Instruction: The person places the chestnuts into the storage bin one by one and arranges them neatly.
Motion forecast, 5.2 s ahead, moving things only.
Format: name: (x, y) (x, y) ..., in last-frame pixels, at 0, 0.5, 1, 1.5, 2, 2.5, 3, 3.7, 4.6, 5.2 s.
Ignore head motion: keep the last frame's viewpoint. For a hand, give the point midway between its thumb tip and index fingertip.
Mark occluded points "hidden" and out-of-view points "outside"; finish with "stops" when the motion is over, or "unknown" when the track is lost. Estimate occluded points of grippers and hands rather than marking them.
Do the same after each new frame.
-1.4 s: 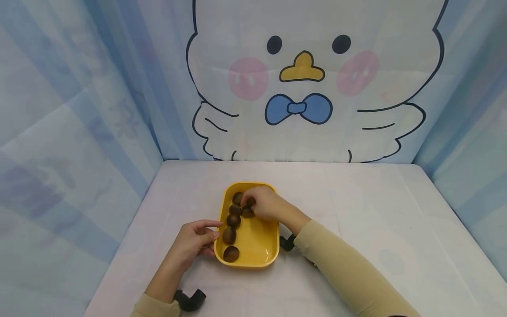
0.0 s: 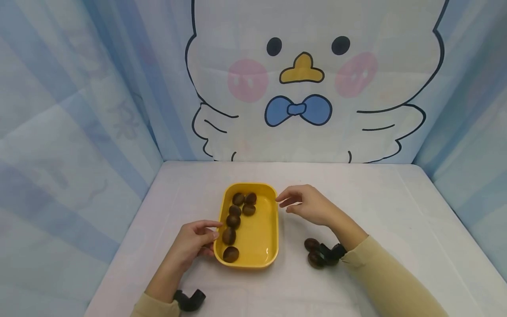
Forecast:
brown chestnut: (311, 244) (311, 244) (311, 244) (311, 244) (314, 252) (313, 240) (298, 224) (268, 207) (250, 214) (247, 222)
right hand: (283, 205) (302, 213) (313, 234) (312, 248) (312, 247) (312, 237) (298, 222) (269, 205) (251, 209) (247, 219)

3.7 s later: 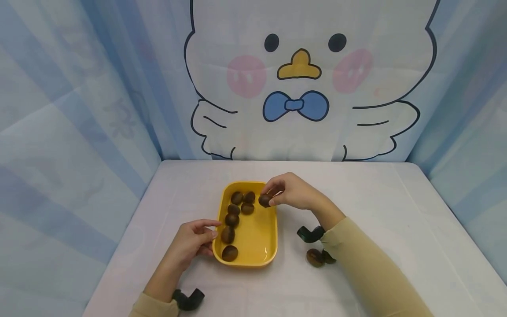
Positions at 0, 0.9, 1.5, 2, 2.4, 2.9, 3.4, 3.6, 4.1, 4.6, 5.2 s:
brown chestnut: (265, 200) (248, 207) (244, 215) (244, 220) (245, 225) stops
right hand: (266, 199) (249, 203) (245, 212) (245, 217) (245, 216) (246, 210) (252, 205) (258, 204) (281, 204) (298, 214) (307, 233)

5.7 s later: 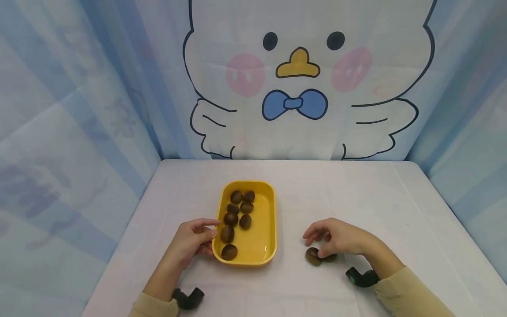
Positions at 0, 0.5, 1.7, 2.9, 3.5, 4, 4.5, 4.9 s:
brown chestnut: (314, 256) (313, 255) (289, 209) (249, 200) (239, 214) (242, 223) stops
right hand: (311, 246) (310, 252) (289, 208) (250, 199) (239, 213) (242, 223) stops

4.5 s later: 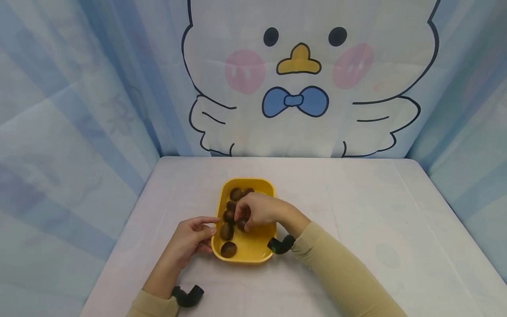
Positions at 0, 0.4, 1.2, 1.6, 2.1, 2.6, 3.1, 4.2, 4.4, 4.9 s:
right hand: (242, 225) (242, 226) (241, 227) (241, 222) (252, 214) (273, 210) (298, 214) (325, 239) (325, 242) (324, 247)

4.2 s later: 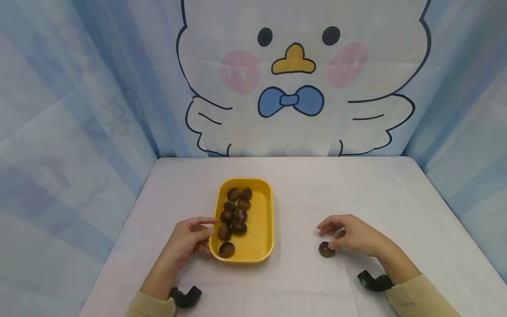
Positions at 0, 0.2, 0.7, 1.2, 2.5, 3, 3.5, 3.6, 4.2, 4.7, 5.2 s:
brown chestnut: (326, 249) (326, 249) (326, 249) (326, 234) (288, 213) (261, 211) (245, 223) (243, 226) (243, 238) (242, 243) (242, 247)
right hand: (322, 237) (322, 241) (321, 245) (322, 232) (286, 211) (261, 210) (245, 222) (244, 225) (243, 237) stops

